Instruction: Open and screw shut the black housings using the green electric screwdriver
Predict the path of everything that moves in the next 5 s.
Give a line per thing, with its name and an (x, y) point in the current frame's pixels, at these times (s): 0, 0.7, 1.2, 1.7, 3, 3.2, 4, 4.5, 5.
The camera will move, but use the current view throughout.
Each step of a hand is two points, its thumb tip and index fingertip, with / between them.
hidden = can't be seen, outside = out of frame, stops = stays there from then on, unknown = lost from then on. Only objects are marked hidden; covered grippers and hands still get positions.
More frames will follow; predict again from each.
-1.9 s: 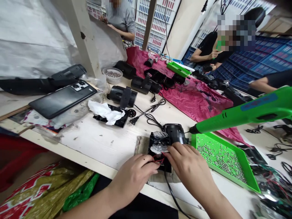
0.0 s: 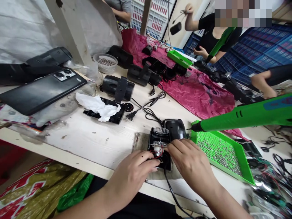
black housing half with wiring and power cord: (159, 147) (155, 144) (151, 142) (149, 144) (150, 143) (149, 144) (150, 146) (152, 145) (155, 146)
right hand: (169, 149)/(169, 156) (169, 148)/(168, 152) (187, 182)/(183, 168) (177, 173)/(168, 162) (173, 175)/(169, 163) (175, 175)/(169, 162) (181, 171)/(167, 161) (186, 153)/(190, 144) (172, 144)/(187, 131)

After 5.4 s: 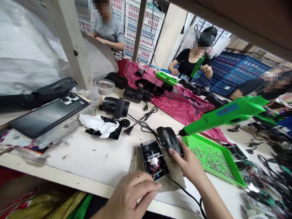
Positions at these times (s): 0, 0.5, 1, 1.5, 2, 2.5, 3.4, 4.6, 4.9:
black housing half with wiring and power cord: (154, 159) (154, 159) (154, 159) (154, 163) (154, 168) (153, 164) (152, 159) (143, 159) (155, 178)
black vented housing cover: (171, 141) (174, 149) (153, 162) (157, 160) (160, 168) (164, 166) (163, 162) (157, 160) (170, 182)
left hand: (152, 189)/(162, 188) (129, 179)/(140, 166) (111, 160)/(121, 144) (134, 154)/(135, 141) (159, 159)/(146, 141) (166, 157)/(159, 145) (166, 146)/(161, 144) (160, 157)/(154, 146) (181, 197)/(166, 149)
right hand: (170, 149)/(176, 139) (175, 164)/(183, 149) (148, 184)/(168, 159) (157, 176)/(169, 156) (162, 189)/(174, 165) (168, 187)/(175, 162) (155, 181)/(176, 156) (181, 182)/(177, 177) (182, 179)/(171, 157)

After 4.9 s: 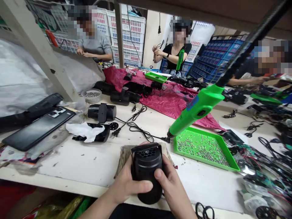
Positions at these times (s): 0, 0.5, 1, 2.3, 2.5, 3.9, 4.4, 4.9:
black housing half with wiring and power cord: (147, 174) (152, 164) (152, 168) (136, 155) (137, 154) (136, 153) (134, 153) (130, 158)
black vented housing cover: (148, 173) (154, 163) (153, 167) (137, 151) (137, 150) (137, 149) (136, 149) (130, 154)
green electric screwdriver: (195, 111) (195, 111) (195, 111) (212, 125) (215, 127) (197, 106) stops
left hand: (151, 184)/(146, 144) (158, 181)/(147, 143) (156, 187)/(152, 151) (134, 146)/(143, 147) (134, 146)/(143, 147) (138, 148)/(139, 144) (136, 148)/(138, 145) (124, 150)/(139, 149)
right hand: (155, 169)/(154, 151) (164, 160)/(159, 149) (168, 160)/(164, 138) (235, 133)/(190, 119) (231, 142)/(192, 122) (156, 166)/(154, 170) (154, 166)/(151, 169) (160, 176)/(153, 171)

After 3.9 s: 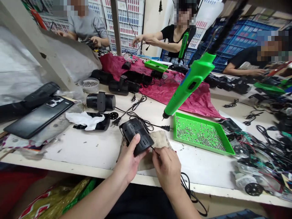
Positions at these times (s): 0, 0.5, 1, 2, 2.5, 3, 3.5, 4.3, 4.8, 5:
black housing half with wiring and power cord: (136, 140) (134, 140) (130, 144) (137, 147) (135, 145) (142, 144) stops
black vented housing cover: (137, 136) (136, 136) (131, 141) (144, 141) (156, 128) stops
left hand: (138, 135)/(139, 131) (136, 135)/(138, 133) (124, 137)/(139, 136) (123, 141)/(131, 133) (120, 138)/(129, 135) (130, 135)/(132, 131) (137, 164)/(147, 161) (141, 160)/(148, 155) (143, 159)/(149, 154) (141, 162)/(148, 155)
right hand: (155, 151)/(153, 155) (153, 151)/(151, 154) (159, 159)/(152, 155) (143, 154)/(153, 134) (151, 134)/(162, 123) (156, 151)/(155, 146) (151, 173)/(156, 161) (158, 152)/(158, 154) (155, 160)/(158, 146) (159, 161)/(160, 157)

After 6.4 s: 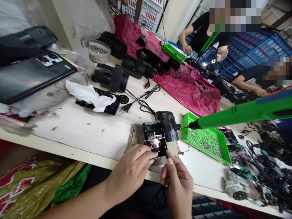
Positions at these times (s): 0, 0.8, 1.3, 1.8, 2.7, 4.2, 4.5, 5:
black housing half with wiring and power cord: (155, 139) (156, 140) (157, 138) (158, 139) (158, 139) (158, 141) stops
left hand: (150, 159)/(157, 156) (149, 157)/(157, 156) (149, 158)/(158, 154) (151, 158)/(159, 154) (148, 162)/(161, 160) (147, 146)/(149, 142) (146, 142)/(143, 131) (165, 155)/(154, 118)
right hand: (169, 158)/(165, 151) (168, 164)/(163, 155) (166, 176)/(168, 157) (172, 166)/(166, 154) (176, 160)/(173, 150) (167, 157)/(165, 147) (170, 157)/(165, 147) (175, 146)/(172, 140)

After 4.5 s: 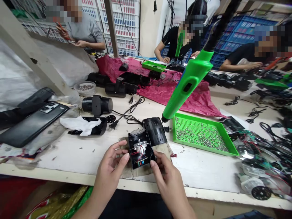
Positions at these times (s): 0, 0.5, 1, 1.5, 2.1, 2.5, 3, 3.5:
black housing half with wiring and power cord: (141, 148) (140, 149) (139, 147) (139, 147) (136, 148) (135, 149) (134, 149) (125, 157)
black vented housing cover: (155, 131) (155, 131) (155, 131) (155, 131) (155, 131) (155, 131) (157, 131) (139, 152)
left hand: (127, 152)/(125, 142) (146, 161)/(129, 128) (146, 162)/(132, 129) (146, 163)/(131, 128) (114, 139)/(131, 136) (120, 140)/(136, 139) (114, 142)/(133, 138) (109, 144)/(130, 134)
right hand: (153, 161)/(151, 153) (156, 149)/(153, 144) (148, 142)/(148, 148) (151, 147)/(150, 145) (148, 155)/(146, 152) (151, 138)/(161, 127) (150, 143)/(161, 126) (124, 177)/(134, 149)

